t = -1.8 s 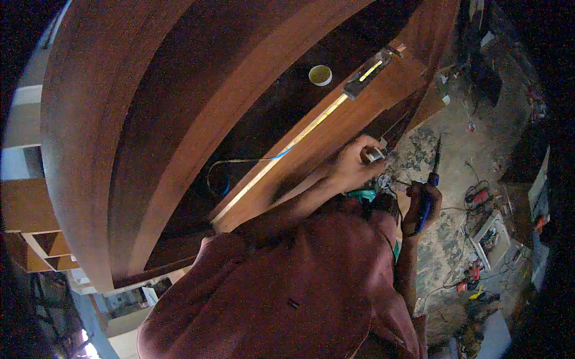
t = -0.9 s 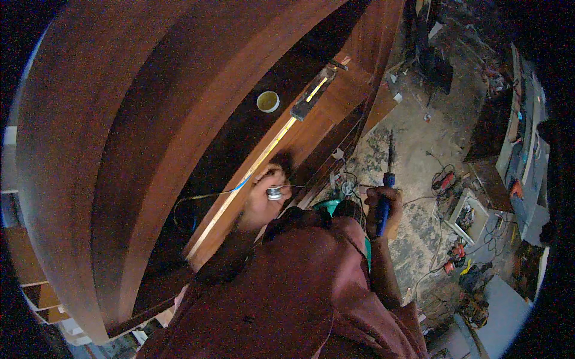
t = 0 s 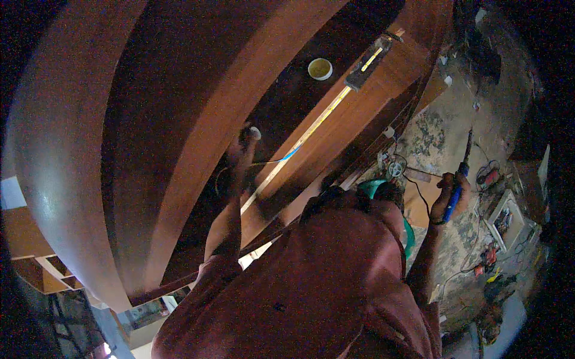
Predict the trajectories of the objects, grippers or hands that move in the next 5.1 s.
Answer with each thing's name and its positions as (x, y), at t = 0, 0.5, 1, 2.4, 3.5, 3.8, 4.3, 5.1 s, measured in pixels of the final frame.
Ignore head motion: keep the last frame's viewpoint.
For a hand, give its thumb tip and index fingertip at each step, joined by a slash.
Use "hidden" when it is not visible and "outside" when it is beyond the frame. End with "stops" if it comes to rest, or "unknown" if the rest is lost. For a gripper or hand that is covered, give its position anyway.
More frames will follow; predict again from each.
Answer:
blue soldering iron: (462, 173) (469, 183) (476, 179) (490, 187) (490, 190) (488, 188) (487, 193) (489, 193)
small spool of solder wire: (254, 134) (239, 120) stops
thin dark pencil-like stick: hidden hidden hidden hidden hidden (328, 53) (362, 27) (361, 28)
left hand: (250, 132)/(245, 125) (216, 132)/(213, 126) (221, 133)/(218, 126) (295, 60)/(292, 58) (293, 69)/(287, 67) (309, 54)/(310, 45) (365, 28)/(361, 25) (363, 29)/(359, 27)
right hand: (451, 182)/(456, 174) (457, 187)/(464, 183) (467, 183)/(471, 178) (483, 192)/(485, 188) (484, 194)/(486, 189) (481, 193)/(483, 188) (481, 198)/(483, 194) (483, 198)/(485, 193)

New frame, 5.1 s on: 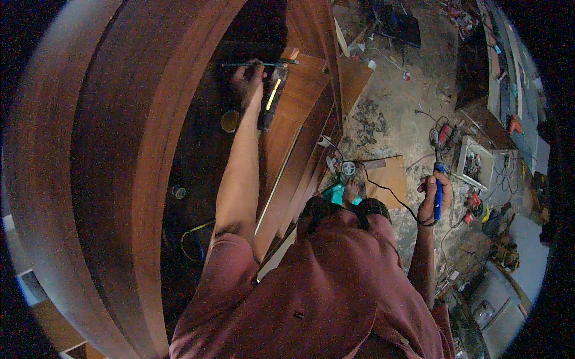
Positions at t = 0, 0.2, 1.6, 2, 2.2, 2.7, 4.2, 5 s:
thin dark pencil-like stick: (260, 64) (259, 64) (222, 104) (217, 117) (218, 121) (232, 111) (258, 68) (260, 69)
left hand: (262, 64)/(258, 62) (260, 64)/(257, 63) (213, 103)/(208, 99) (216, 117)/(209, 115) (207, 120)/(206, 121) (229, 102)/(226, 98) (261, 66)/(254, 68) (262, 69)/(256, 67)

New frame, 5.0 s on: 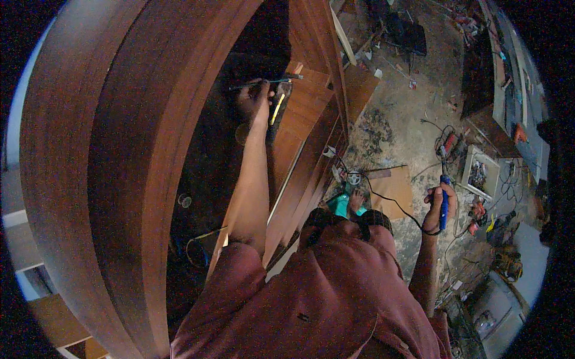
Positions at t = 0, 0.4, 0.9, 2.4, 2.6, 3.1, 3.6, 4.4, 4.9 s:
blue soldering iron: (446, 182) (444, 182) (444, 183) (444, 182) (444, 182) (444, 182) (444, 181) (428, 153) (442, 178)
thin dark pencil-like stick: (265, 82) (263, 83) (264, 83) (265, 69) (266, 71) (266, 74) (263, 78) (219, 177) (234, 157)
left hand: (267, 82)/(261, 80) (262, 82)/(256, 82) (264, 83)/(259, 81) (272, 72)/(266, 67) (269, 72)/(262, 67) (268, 73)/(261, 69) (263, 76)/(256, 74) (218, 181)/(206, 178) (245, 141)/(242, 132)

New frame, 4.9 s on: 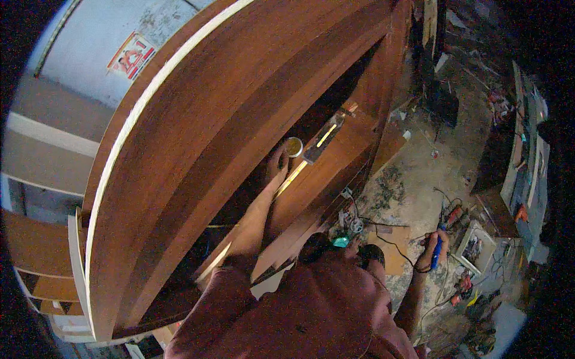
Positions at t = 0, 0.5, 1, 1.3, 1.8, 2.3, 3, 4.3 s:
blue soldering iron: (442, 230) (440, 241) (439, 235) (438, 235) (430, 228) (434, 233) (449, 265) (437, 244)
small spool of solder wire: (210, 186) (210, 186) (210, 186) (210, 186) hidden hidden (389, 269) hidden
thin dark pencil-like stick: (273, 165) (289, 155) (269, 160) (273, 144) stops
small white tub of yellow flux: (293, 147) (294, 146) (271, 149) stops
left hand: (287, 153)/(286, 144) (299, 153)/(289, 139) (272, 162)/(264, 139) (264, 177)/(246, 147) (207, 181)/(200, 180) (396, 220)/(394, 224) (411, 262)/(409, 267) (394, 232)/(398, 233)
right hand: (436, 234)/(438, 229) (435, 243)/(437, 238) (433, 239)/(435, 234) (433, 240)/(435, 234) (422, 233)/(424, 229) (426, 230)/(427, 225) (435, 253)/(441, 254) (433, 233)/(439, 236)

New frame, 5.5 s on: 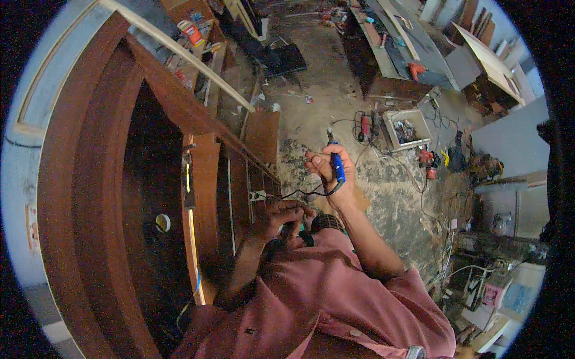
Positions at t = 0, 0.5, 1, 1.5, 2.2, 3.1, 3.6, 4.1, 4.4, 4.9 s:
blue soldering iron: (334, 153) (333, 149) (348, 142) (340, 147) (308, 150) (323, 154) (342, 145) (304, 155) (262, 162) (260, 166)
small spool of solder wire: hidden hidden hidden hidden (273, 222) (270, 192) (226, 200) (199, 213) (221, 216) (218, 208)
left hand: (301, 212)/(313, 212) (286, 172)/(282, 152) (288, 202)/(313, 197) (304, 202)/(307, 206) (281, 202)/(286, 212) (280, 181)/(275, 175) (237, 185)/(236, 185) (193, 194)/(195, 195) (227, 203)/(227, 203) (233, 201)/(230, 201)
right hand: (317, 158)/(325, 149) (315, 157)/(324, 152) (334, 144)/(342, 144) (322, 157)/(331, 155) (297, 162)/(299, 155) (301, 174)/(310, 168) (347, 145)/(340, 130) (309, 167)/(304, 157) (254, 187)/(260, 172) (252, 189)/(257, 177)

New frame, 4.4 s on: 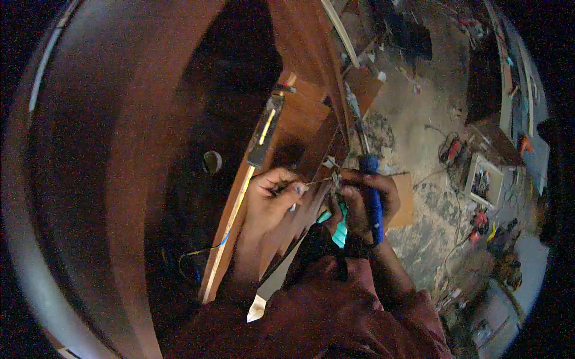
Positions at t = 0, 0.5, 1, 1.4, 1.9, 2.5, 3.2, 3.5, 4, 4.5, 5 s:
blue soldering iron: (369, 167) (362, 167) (364, 169) (391, 165) (344, 120) (327, 111) stops
small spool of solder wire: (286, 197) (287, 186) (290, 201) (237, 154) (246, 117) (249, 116) (255, 117) stops
left hand: (300, 186)/(300, 185) (309, 186)/(305, 185) (310, 197)/(308, 194) (253, 145)/(250, 144) (259, 111)/(256, 109) (263, 107)/(259, 108) (269, 107)/(264, 107) (268, 106)/(263, 107) (268, 105)/(264, 106) stops
right hand: (343, 191)/(360, 178) (338, 187)/(353, 178) (340, 191)/(355, 182) (389, 187)/(396, 161) (349, 124)/(348, 113) (329, 114)/(331, 106) (333, 114)/(334, 107) stops

